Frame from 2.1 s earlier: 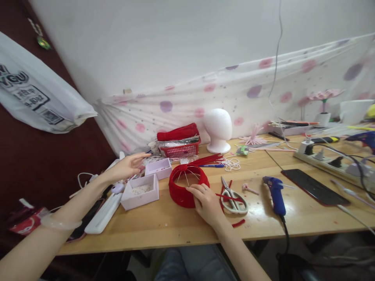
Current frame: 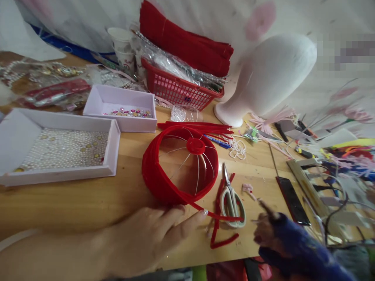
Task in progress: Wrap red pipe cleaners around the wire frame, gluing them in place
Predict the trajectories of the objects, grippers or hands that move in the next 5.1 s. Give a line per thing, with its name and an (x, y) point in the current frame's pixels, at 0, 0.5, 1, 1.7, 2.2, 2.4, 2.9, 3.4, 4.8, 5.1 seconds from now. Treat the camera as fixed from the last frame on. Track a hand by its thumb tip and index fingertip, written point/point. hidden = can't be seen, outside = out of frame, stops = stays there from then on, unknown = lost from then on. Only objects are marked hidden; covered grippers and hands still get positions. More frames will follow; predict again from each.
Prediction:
red pipe-cleaner-wrapped wire frame: (180, 165) (183, 165) (182, 165) (183, 166) (183, 165) (183, 165) (183, 165) (179, 165) (180, 181) (176, 191)
blue hot glue gun: hidden (244, 235) (242, 233) (245, 232) (244, 230) (245, 230) (273, 224) (293, 220) (287, 207) (287, 207)
red pipe cleaner: (216, 215) (205, 211) (204, 210) (204, 211) (205, 210) (205, 210) (209, 213) (214, 215) (206, 202) hidden
left hand: (164, 237)/(203, 214) (169, 240)/(204, 218) (167, 238)/(203, 215) (164, 243)/(202, 216) (168, 239)/(204, 212) (167, 242)/(204, 214) (168, 241)/(202, 214) (161, 243)/(199, 213) (183, 151)/(200, 155) (182, 153)/(205, 166)

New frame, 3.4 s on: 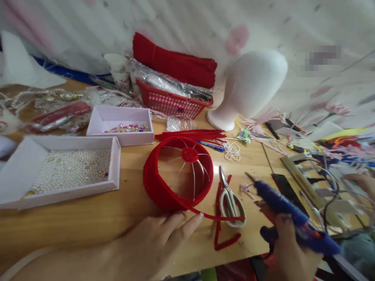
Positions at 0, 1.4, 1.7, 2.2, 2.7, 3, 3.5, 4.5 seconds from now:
red pipe-cleaner-wrapped wire frame: (178, 173) (180, 189) (177, 198) (183, 201) (183, 196) (184, 195) (183, 194) (183, 189)
blue hot glue gun: (287, 214) (282, 202) stops
left hand: (167, 251)/(201, 217) (180, 160)/(196, 162) (179, 163)/(201, 173) (176, 170)/(200, 173) (161, 217)/(169, 198) (158, 216)/(167, 200) (158, 215)/(164, 198) (145, 215)/(163, 194)
right hand: (274, 205)/(266, 205) (249, 250)/(211, 231) (241, 248)/(204, 231) (233, 232)/(201, 221) (226, 222)/(198, 213) (224, 217)/(196, 211) (222, 213)/(196, 214) (219, 213)/(196, 212)

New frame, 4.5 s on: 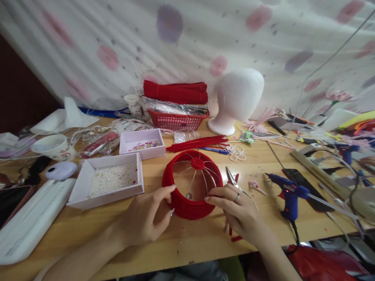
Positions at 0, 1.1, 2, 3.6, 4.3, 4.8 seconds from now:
red pipe-cleaner-wrapped wire frame: (192, 184) (193, 184) (201, 182) (198, 179) stops
blue hot glue gun: (291, 192) (291, 192) (291, 192) hidden (246, 229) (242, 226)
left hand: (166, 207)/(177, 187) (166, 208)/(179, 198) (170, 202)/(179, 197) (181, 202)/(193, 190) stops
right hand: (224, 200)/(205, 200) (216, 198)/(213, 201) (211, 205)/(205, 205) unknown

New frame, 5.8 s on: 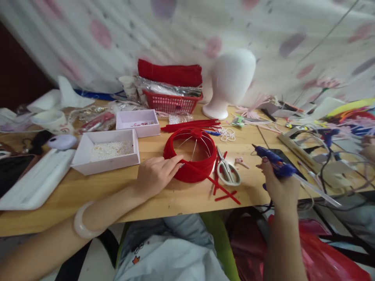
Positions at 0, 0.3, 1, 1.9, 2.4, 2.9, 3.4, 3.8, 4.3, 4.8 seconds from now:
red pipe-cleaner-wrapped wire frame: (190, 155) (192, 157) (191, 157) (191, 155) (179, 156) stops
blue hot glue gun: (261, 170) (269, 165) (265, 166) stops
white-handled scissors: (226, 169) (226, 169) (226, 169) (226, 169) (237, 172) (252, 199) (217, 207) (209, 194) (202, 185) (205, 188)
red pipe cleaner: (223, 188) (227, 174) (223, 171) (224, 169) (211, 153) (212, 147) (210, 149) (210, 149) (208, 149) (205, 146)
left hand: (180, 162)/(181, 157) (182, 159)/(183, 156) (180, 159)/(182, 157) (179, 159)/(178, 160) (177, 162)/(175, 165) (175, 159)/(175, 159) (176, 159)/(174, 159) (177, 159)/(175, 163) stops

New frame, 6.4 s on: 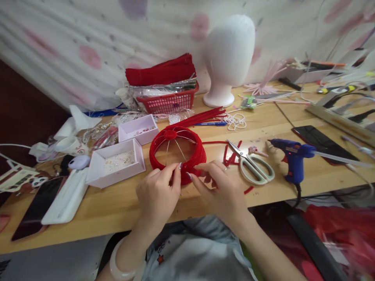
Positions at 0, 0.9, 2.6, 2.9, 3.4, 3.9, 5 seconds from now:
blue hot glue gun: (294, 155) (294, 155) (235, 185) (216, 186) (217, 187) (222, 191) hidden

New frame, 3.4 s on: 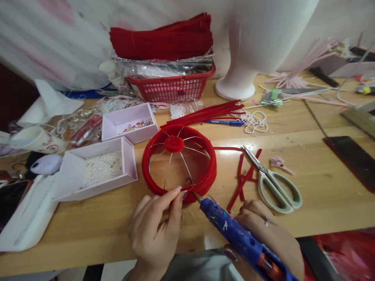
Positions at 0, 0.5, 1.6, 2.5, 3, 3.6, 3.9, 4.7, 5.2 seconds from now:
red pipe-cleaner-wrapped wire frame: (179, 164) (179, 164) (178, 166) (176, 167) (175, 168) stops
blue hot glue gun: (241, 240) (246, 241) hidden (339, 185) stops

